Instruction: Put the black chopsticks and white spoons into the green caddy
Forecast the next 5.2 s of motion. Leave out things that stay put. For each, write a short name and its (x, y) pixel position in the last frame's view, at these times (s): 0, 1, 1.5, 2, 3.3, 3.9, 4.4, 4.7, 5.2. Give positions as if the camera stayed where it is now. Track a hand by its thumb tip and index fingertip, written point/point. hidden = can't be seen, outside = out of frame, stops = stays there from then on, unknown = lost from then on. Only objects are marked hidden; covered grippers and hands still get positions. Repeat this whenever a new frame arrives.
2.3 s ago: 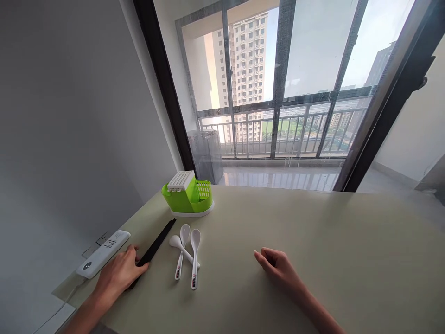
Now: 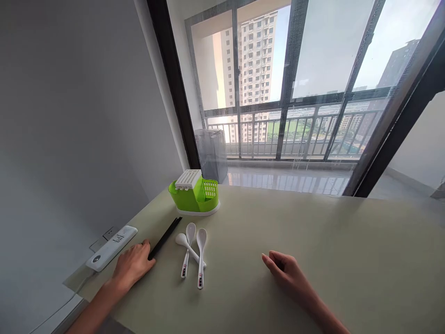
green utensil caddy: (195, 196) (195, 196) (195, 196) (195, 196) (195, 196) (195, 196) (195, 196) (199, 192) (253, 193)
pair of black chopsticks: (159, 247) (174, 250) (248, 262) (255, 278) stops
white spoon: (188, 248) (188, 248) (188, 248) (188, 248) (215, 235) (294, 248) (325, 288) (341, 304) (331, 306)
white spoon: (191, 250) (191, 250) (191, 250) (191, 250) (212, 233) (284, 243) (324, 287) (342, 302) (308, 269)
white spoon: (201, 256) (201, 256) (201, 256) (201, 256) (220, 230) (305, 248) (332, 292) (347, 312) hidden
left hand: (148, 257)/(148, 255) (175, 265)/(179, 267) (243, 290)/(244, 267) (238, 263)/(229, 245) (216, 242)/(211, 224) (283, 290)/(289, 253) (210, 194)/(205, 182) (200, 179)/(200, 174) (265, 183)/(263, 175)
right hand: (263, 255)/(281, 269) (263, 255)/(280, 268) (270, 259)/(263, 242) (270, 267)/(254, 255) (270, 252)/(266, 239) (285, 241)/(283, 227) (307, 257)/(309, 245) (308, 265)/(312, 253) (302, 272)/(295, 247)

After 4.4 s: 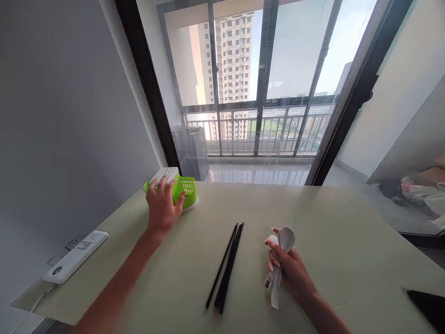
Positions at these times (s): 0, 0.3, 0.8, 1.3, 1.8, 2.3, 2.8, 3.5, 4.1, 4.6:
green utensil caddy: (172, 193) (175, 192) (228, 190) (255, 194) stops
white spoon: (275, 261) (287, 271) (279, 274) (271, 277) (263, 279) (226, 291) stops
white spoon: (272, 259) (286, 269) (265, 249) (258, 250) (258, 273) (219, 295) stops
white spoon: (280, 263) (290, 276) hidden hidden hidden (240, 286) stops
left hand: (184, 193)/(179, 181) (175, 178)/(175, 174) (235, 180)/(235, 173) (263, 182)/(261, 173) (198, 200)/(200, 197) (177, 208)/(181, 208) (183, 214)/(187, 213) (185, 219)/(190, 219) stops
right hand: (268, 240)/(272, 231) (270, 247)/(275, 237) (267, 254)/(261, 233) (261, 252)/(258, 245) (260, 259)/(258, 244) (271, 242)/(268, 222) (283, 224)/(275, 215) (234, 291)/(235, 297) (235, 291)/(228, 293) (226, 285)/(226, 290)

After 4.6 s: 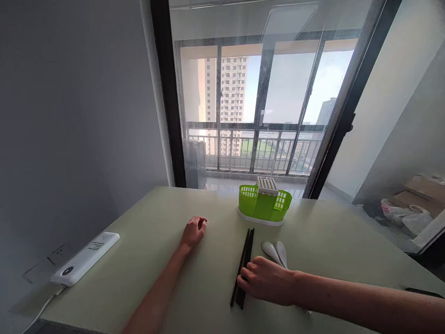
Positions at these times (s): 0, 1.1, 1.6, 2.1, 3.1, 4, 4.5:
pair of black chopsticks: (245, 264) (246, 269) (253, 271) (243, 254) (223, 223) (254, 168) (256, 183)
left hand: (205, 222)/(209, 222) (207, 224)/(210, 225) (209, 227)/(212, 228) (225, 226)/(230, 230) (226, 223)/(229, 229) (220, 224)/(226, 233) (225, 227)/(229, 236)
right hand: (250, 281)/(251, 285) (249, 290)/(254, 295) (255, 289)/(263, 297) unknown

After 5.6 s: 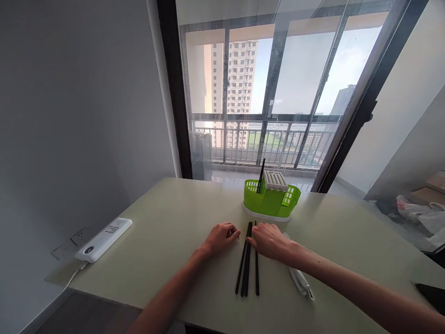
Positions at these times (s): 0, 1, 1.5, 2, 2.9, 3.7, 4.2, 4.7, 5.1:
pair of black chopsticks: (256, 261) (250, 224) (247, 201) (245, 204) (259, 163) (260, 177) stops
pair of black chopsticks: (244, 260) (244, 260) (244, 260) (244, 260) (244, 260) (244, 260) (256, 261) (233, 211) (238, 215)
left hand: (240, 232)/(238, 238) (240, 229)/(238, 238) (232, 216)/(240, 218) (237, 223)/(239, 216) (230, 214)/(229, 211) (228, 215)/(225, 213) (223, 215)/(222, 213) (233, 217)/(241, 221) (241, 227)/(245, 229)

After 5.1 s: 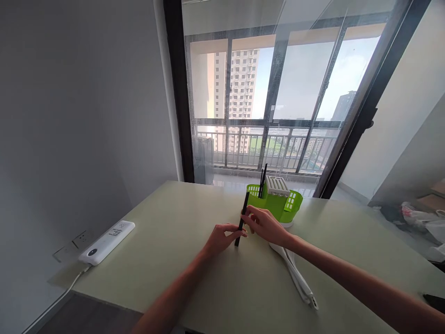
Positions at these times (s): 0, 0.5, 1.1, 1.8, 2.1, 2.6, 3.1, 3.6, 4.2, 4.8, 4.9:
pair of black chopsticks: (242, 219) (242, 218) (269, 162) (260, 181) stops
white spoon: (291, 265) (291, 265) (291, 265) (291, 265) (291, 265) (291, 265) (292, 265) (278, 260) (263, 221) (265, 184) (263, 187)
left hand: (244, 231)/(248, 233) (243, 231)/(247, 233) (235, 222)/(237, 225) (236, 222)/(238, 227) (237, 222)/(239, 228) (237, 223)/(239, 229) (238, 224)/(240, 230) stops
right hand: (242, 216)/(246, 222) (246, 201)/(250, 207) (274, 146)/(275, 152) (261, 169)/(264, 166) (257, 157)/(258, 156) (274, 234)/(279, 236) (278, 247)/(272, 242) (269, 248)/(263, 237) (255, 217)/(256, 213) (263, 183)/(261, 181) (260, 188)/(259, 188)

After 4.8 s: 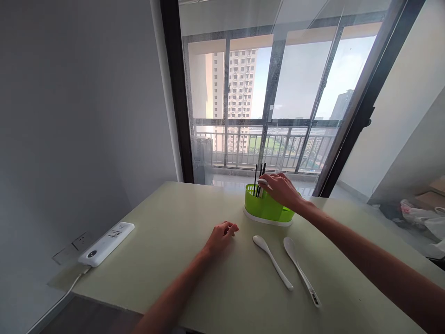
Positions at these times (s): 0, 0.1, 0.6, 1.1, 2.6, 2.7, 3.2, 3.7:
white spoon: (264, 184) (262, 187) (261, 195) stops
white spoon: (273, 260) (273, 260) (273, 260) (274, 261) (250, 189) stops
right hand: (261, 183)/(260, 181) (258, 188)/(257, 188) (259, 197)/(256, 193) (265, 250)/(261, 242) (253, 194)/(253, 194) (252, 195)/(253, 194) (269, 230)/(272, 229) (284, 253)/(281, 252)

